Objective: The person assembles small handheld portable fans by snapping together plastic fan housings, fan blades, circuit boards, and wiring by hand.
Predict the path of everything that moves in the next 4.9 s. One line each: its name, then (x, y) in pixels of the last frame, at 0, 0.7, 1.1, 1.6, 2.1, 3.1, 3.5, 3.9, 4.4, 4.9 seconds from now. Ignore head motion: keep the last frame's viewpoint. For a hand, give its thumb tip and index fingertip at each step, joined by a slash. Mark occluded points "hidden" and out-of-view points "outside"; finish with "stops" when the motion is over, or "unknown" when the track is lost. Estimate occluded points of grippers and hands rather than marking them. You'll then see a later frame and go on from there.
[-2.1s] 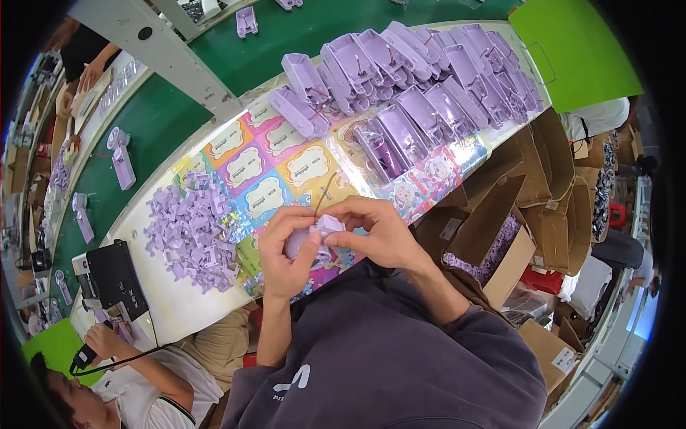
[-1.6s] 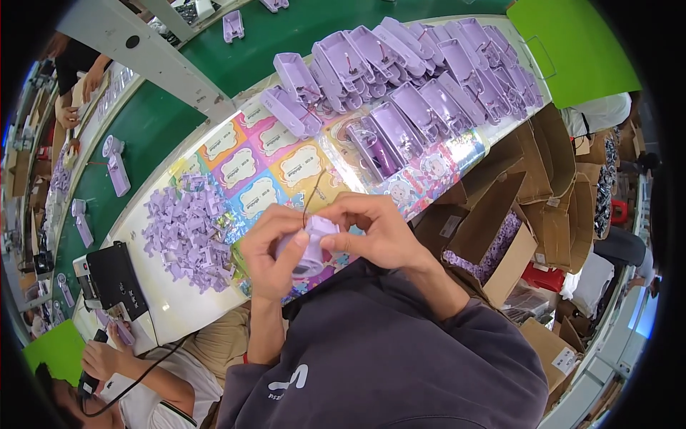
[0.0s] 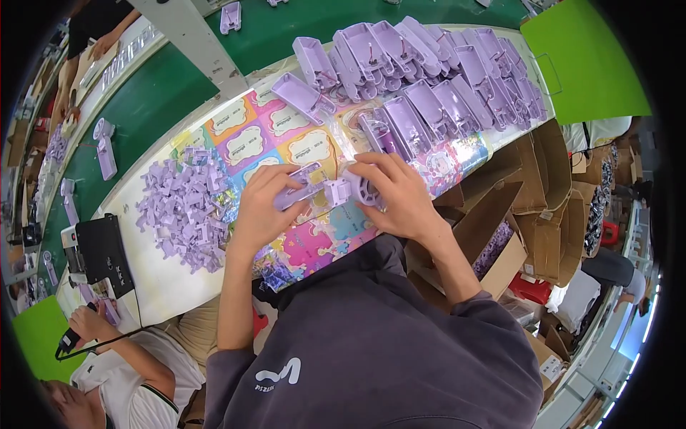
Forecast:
round purple fan head with wire: (367, 188) (338, 176) (335, 175) (333, 177) (147, 104) (103, 111) stops
purple fan handle shell: (298, 188) (294, 190) (289, 190) (284, 201) (141, 165) (136, 115) (114, 136) stops
purple fan handle shell: (230, 17) (230, 17) (230, 17) (230, 17) hidden hidden hidden (206, 27) (162, 120) (266, 164)
purple fan handle shell: outside outside outside outside outside outside outside (228, 4) (181, 111) (298, 154)
small purple hinge connector: (338, 192) (312, 183) (307, 180) (303, 188) (144, 137) hidden hidden hidden hidden hidden
left hand: (301, 203)/(298, 179) (310, 206)/(305, 169) (304, 188)/(304, 167) (297, 200)/(295, 171) (144, 147)/(143, 135) (120, 102)/(109, 105) (188, 50)/(181, 48) (217, 26)/(199, 40) (174, 125)/(158, 117) (276, 173)/(249, 156)
right hand: (366, 201)/(353, 169) (360, 179)/(317, 158) (354, 177)/(305, 161) (342, 183)/(299, 167) (388, 251)/(394, 245) (305, 315)/(306, 312) (315, 201)/(319, 198) (316, 202)/(321, 199) stops

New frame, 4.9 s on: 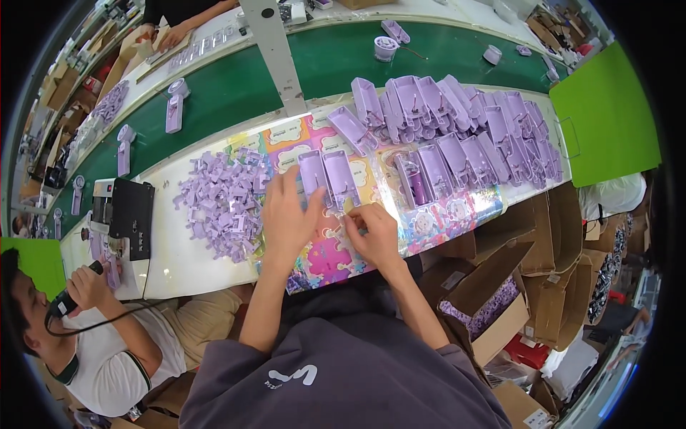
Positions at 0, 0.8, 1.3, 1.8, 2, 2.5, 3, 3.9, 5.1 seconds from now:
purple fan handle shell: (312, 176) (305, 137) stops
purple fan handle shell: (340, 178) (340, 178) (329, 141) stops
round purple fan head with wire: (385, 48) (385, 48) (385, 48) (385, 48) (385, 48) (356, 49) (342, 154) (356, 252) (368, 220)
small purple hinge connector: hidden (335, 218) (326, 194) (335, 187) (339, 181) (332, 189) (376, 175) (382, 235) (373, 198)
left hand: (316, 188)/(295, 167) (332, 221)/(333, 207) (321, 195)/(320, 177) (336, 129)/(334, 112) (360, 64)/(358, 44) (356, 62)/(347, 42) (341, 174)/(346, 133) (371, 260)/(369, 231) (268, 160)/(278, 141)
right hand: (347, 218)/(353, 218) (343, 224)/(344, 195) (330, 203)/(332, 171) (339, 195)/(343, 186) (342, 192)/(340, 175) (332, 197)/(333, 182) (369, 183)/(380, 169) (379, 243)/(381, 223) (357, 239)/(373, 201)

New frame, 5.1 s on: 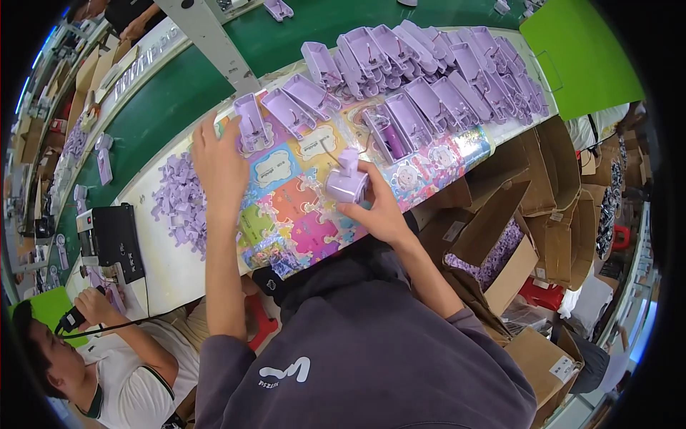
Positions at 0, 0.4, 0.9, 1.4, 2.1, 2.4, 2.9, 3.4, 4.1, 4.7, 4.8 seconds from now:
purple fan handle shell: (251, 122) (287, 158) (306, 186) (309, 200) (304, 210) (290, 219) (187, 202) (173, 116) (141, 136) stops
round purple fan head with wire: (346, 186) (351, 185) (363, 184) (359, 183) (356, 195) (346, 196) (206, 162) (169, 84) (162, 71) stops
purple fan handle shell: (278, 9) (278, 9) (278, 9) (278, 9) (278, 9) (278, 9) (278, 9) (278, 9) (232, 21) (238, 124) (278, 107)
small purple hinge connector: (348, 161) (353, 160) (335, 185) (330, 193) (328, 201) (315, 208) (199, 185) hidden hidden hidden hidden
left hand: (231, 147)/(238, 125) (284, 170)/(283, 151) (307, 206)/(312, 164) (326, 220)/(327, 176) (324, 213)/(323, 182) (308, 223)/(308, 188) (194, 196)/(184, 164) (173, 96)/(163, 99) (224, 43)/(239, 27) (229, 147)/(242, 119) (263, 138)/(279, 108)
right hand: (340, 207)/(350, 165) (344, 207)/(350, 164) (354, 201)/(358, 157) (367, 199)/(335, 161) (367, 206)/(329, 177) (354, 210)/(313, 183) (237, 188)/(218, 148) (246, 185)/(247, 170) stops

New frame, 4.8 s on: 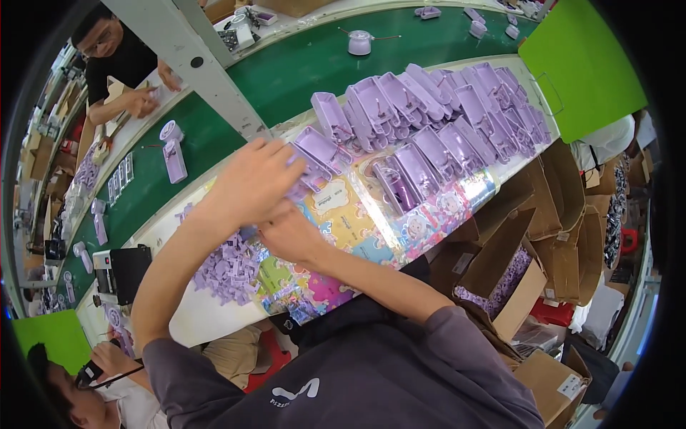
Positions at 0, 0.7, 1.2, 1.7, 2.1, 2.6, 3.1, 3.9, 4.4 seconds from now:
purple fan handle shell: (294, 177) (318, 151) stops
round purple fan head with wire: (359, 43) (357, 46) (345, 36) (265, 189) (292, 267) (319, 282) (316, 275) (363, 244) (372, 240)
small purple hinge connector: hidden hidden hidden (297, 202) (328, 255) (340, 252) (337, 251) (373, 214) (377, 214)
left hand: (278, 197)/(292, 168) (356, 52)/(360, 40) (345, 24)/(346, 26) (263, 178)/(262, 158) (296, 255)/(298, 239) (324, 276)/(326, 251) (324, 253)/(325, 246) (336, 220)/(336, 200) (311, 174)/(310, 160)
right hand: (262, 233)/(263, 221) (259, 242)/(253, 226) (256, 237)/(258, 222) (289, 213)/(298, 187) (341, 262)/(320, 239) (343, 257)/(337, 237) (337, 263)/(337, 241) (343, 249)/(360, 215) (354, 246)/(372, 206)

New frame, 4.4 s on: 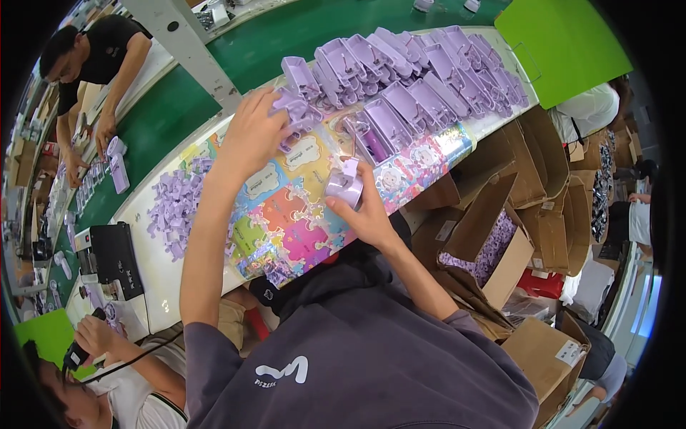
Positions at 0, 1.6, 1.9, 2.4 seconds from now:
purple fan handle shell: (292, 108) (285, 205) (222, 175) (165, 137)
round purple fan head with wire: (344, 188) (335, 185) (259, 141) (163, 110)
small purple hinge connector: (349, 166) (305, 197) (238, 162) hidden
left hand: (283, 131)/(282, 117) (298, 205)/(300, 181) (229, 177)/(226, 154) (159, 122)/(162, 124)
right hand: (328, 199)/(344, 160) (337, 201)/(315, 166) (307, 196)/(310, 148) (310, 199)/(308, 193)

